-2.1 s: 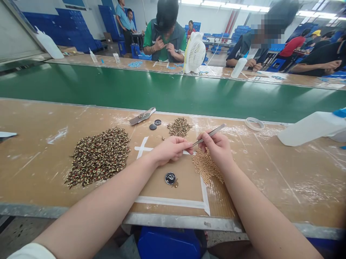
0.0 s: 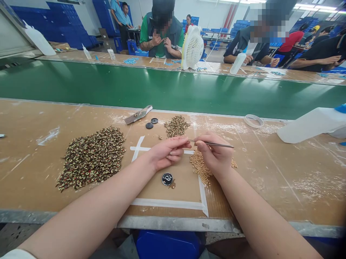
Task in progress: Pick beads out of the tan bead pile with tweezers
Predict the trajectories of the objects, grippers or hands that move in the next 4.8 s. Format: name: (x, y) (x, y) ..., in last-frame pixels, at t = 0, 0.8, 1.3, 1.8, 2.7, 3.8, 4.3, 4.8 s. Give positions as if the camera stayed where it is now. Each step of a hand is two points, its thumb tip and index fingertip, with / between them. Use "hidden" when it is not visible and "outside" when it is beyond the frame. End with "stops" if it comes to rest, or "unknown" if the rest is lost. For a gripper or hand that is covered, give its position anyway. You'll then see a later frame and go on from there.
metal tweezers: (212, 144) (214, 138) (179, 158) (177, 161) (186, 153) (212, 132) (209, 133) (204, 134)
small dark and gold bead: hidden hidden hidden hidden hidden (187, 138) (190, 145) (189, 145)
left hand: (187, 139)/(186, 143) (190, 135)/(190, 147) (179, 123)/(178, 139) (180, 122)/(179, 140) (125, 141)/(127, 143) (189, 139)/(187, 136) (191, 145)/(187, 143) (192, 146)/(187, 144)
right hand: (198, 143)/(194, 144) (205, 136)/(199, 145) (168, 164)/(175, 175) (167, 168)/(175, 177) (176, 157)/(178, 165) (213, 125)/(206, 133) (207, 127)/(202, 136) (202, 129)/(199, 138)

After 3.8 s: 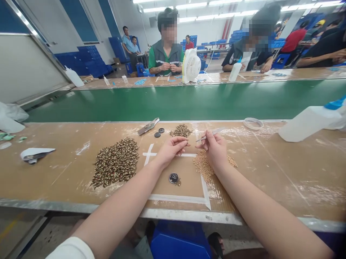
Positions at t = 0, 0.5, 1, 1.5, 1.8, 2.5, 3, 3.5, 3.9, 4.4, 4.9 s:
metal tweezers: (208, 136) (205, 137) (202, 138) (203, 138) (202, 137) (202, 137) (205, 136) (200, 140) (199, 140) (198, 141) (203, 140)
small dark and gold bead: (188, 142) (191, 149) (190, 148) (190, 148) (190, 149) (190, 149) (184, 148) (181, 143) (185, 143) (186, 144) (187, 146)
left hand: (189, 143)/(188, 141) (192, 148)/(189, 147) (192, 149)/(189, 147) (193, 149)/(189, 147) (191, 149)/(189, 147) (191, 150)/(188, 148) (185, 149)/(185, 149) (180, 144)/(180, 142) (185, 144)/(185, 144) (187, 144)/(186, 146) (189, 144)/(188, 153)
right hand: (207, 130)/(203, 137) (203, 132)/(200, 140) (199, 134)/(198, 142) (198, 135)/(197, 143) (197, 135)/(197, 144) (196, 136)/(197, 145) (198, 136)/(200, 144) (194, 142)/(199, 150) (193, 143)/(198, 150) (191, 143)/(196, 151) (196, 140)/(194, 147)

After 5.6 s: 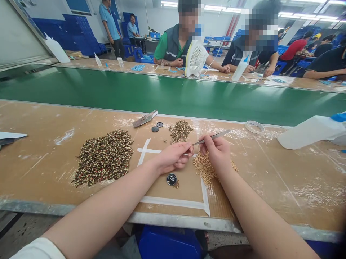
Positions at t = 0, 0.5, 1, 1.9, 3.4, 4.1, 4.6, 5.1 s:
metal tweezers: (211, 137) (212, 138) (210, 140) (187, 165) (208, 138) stops
left hand: (194, 143)/(191, 153) (194, 143)/(192, 152) (180, 138)/(173, 147) (137, 140)/(138, 137) (186, 150)/(188, 145) (187, 151)/(188, 147) (184, 141)/(183, 143) (188, 144)/(185, 144)
right hand: (205, 135)/(201, 142) (205, 136)/(200, 142) (203, 139)/(200, 148) (178, 172)/(185, 181) (204, 135)/(200, 141) stops

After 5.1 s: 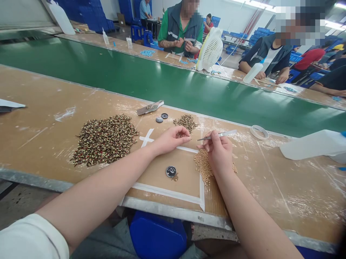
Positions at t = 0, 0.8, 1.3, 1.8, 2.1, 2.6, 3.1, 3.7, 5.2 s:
metal tweezers: (216, 136) (217, 135) (216, 135) (214, 136) (213, 136) (211, 136) (210, 136) (208, 137) (221, 133)
small dark and gold bead: (190, 138) (189, 139) (191, 142) (192, 143) (191, 144) (191, 144) (191, 144) (190, 146) (185, 140)
left hand: (192, 139)/(189, 139) (190, 141)/(188, 136) (193, 145)/(189, 145) (192, 146)/(190, 144) (192, 146)/(189, 141) (192, 147)/(190, 142) (192, 147)/(191, 141) (191, 149)/(190, 140) (184, 142)/(185, 138)
right hand: (214, 132)/(207, 138) (214, 131)/(207, 138) (213, 131)/(207, 137) (210, 132)/(203, 139) (208, 132)/(202, 140) (205, 133)/(200, 139) (204, 133)/(200, 141) (201, 134)/(198, 142) (215, 130)/(215, 139)

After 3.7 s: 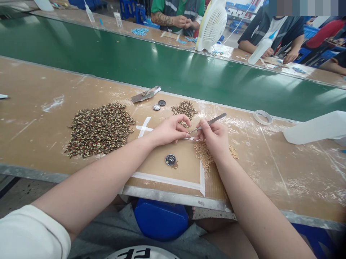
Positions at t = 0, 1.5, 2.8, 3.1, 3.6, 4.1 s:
metal tweezers: (208, 123) (222, 118) (209, 122) (207, 125) (203, 124) (206, 123)
small dark and gold bead: (189, 133) (184, 128) (188, 123) (188, 124) stops
left hand: (190, 136)/(189, 127) (183, 130)/(184, 126) (189, 123)/(185, 127) (189, 124)/(186, 127) stops
right hand: (201, 119)/(198, 129) (216, 115)/(216, 125) (201, 122)/(202, 125) (200, 125)/(200, 129) (199, 122)/(197, 126) (203, 120)/(201, 127)

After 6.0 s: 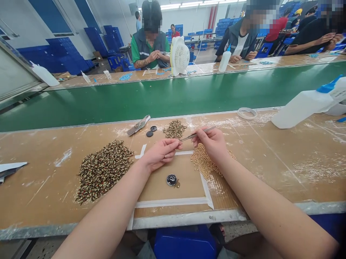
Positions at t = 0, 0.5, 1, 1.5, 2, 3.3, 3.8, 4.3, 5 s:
metal tweezers: (198, 134) (197, 135) (198, 136) (191, 146) (189, 149) (188, 153) (202, 133) stops
left hand: (179, 143)/(181, 146) (180, 144)/(181, 147) (177, 137)/(181, 142) (130, 155)/(131, 155) (154, 146)/(151, 148) (183, 138)/(180, 138) (185, 143)/(181, 142) (186, 145)/(184, 142) (187, 145)/(183, 142)
right hand: (197, 130)/(192, 135) (195, 132)/(193, 138) (195, 131)/(194, 141) (187, 142)/(191, 155) (184, 147)/(189, 156) (184, 150)/(187, 156) (202, 127)/(200, 136) (201, 127)/(199, 136) (199, 127)/(199, 138)

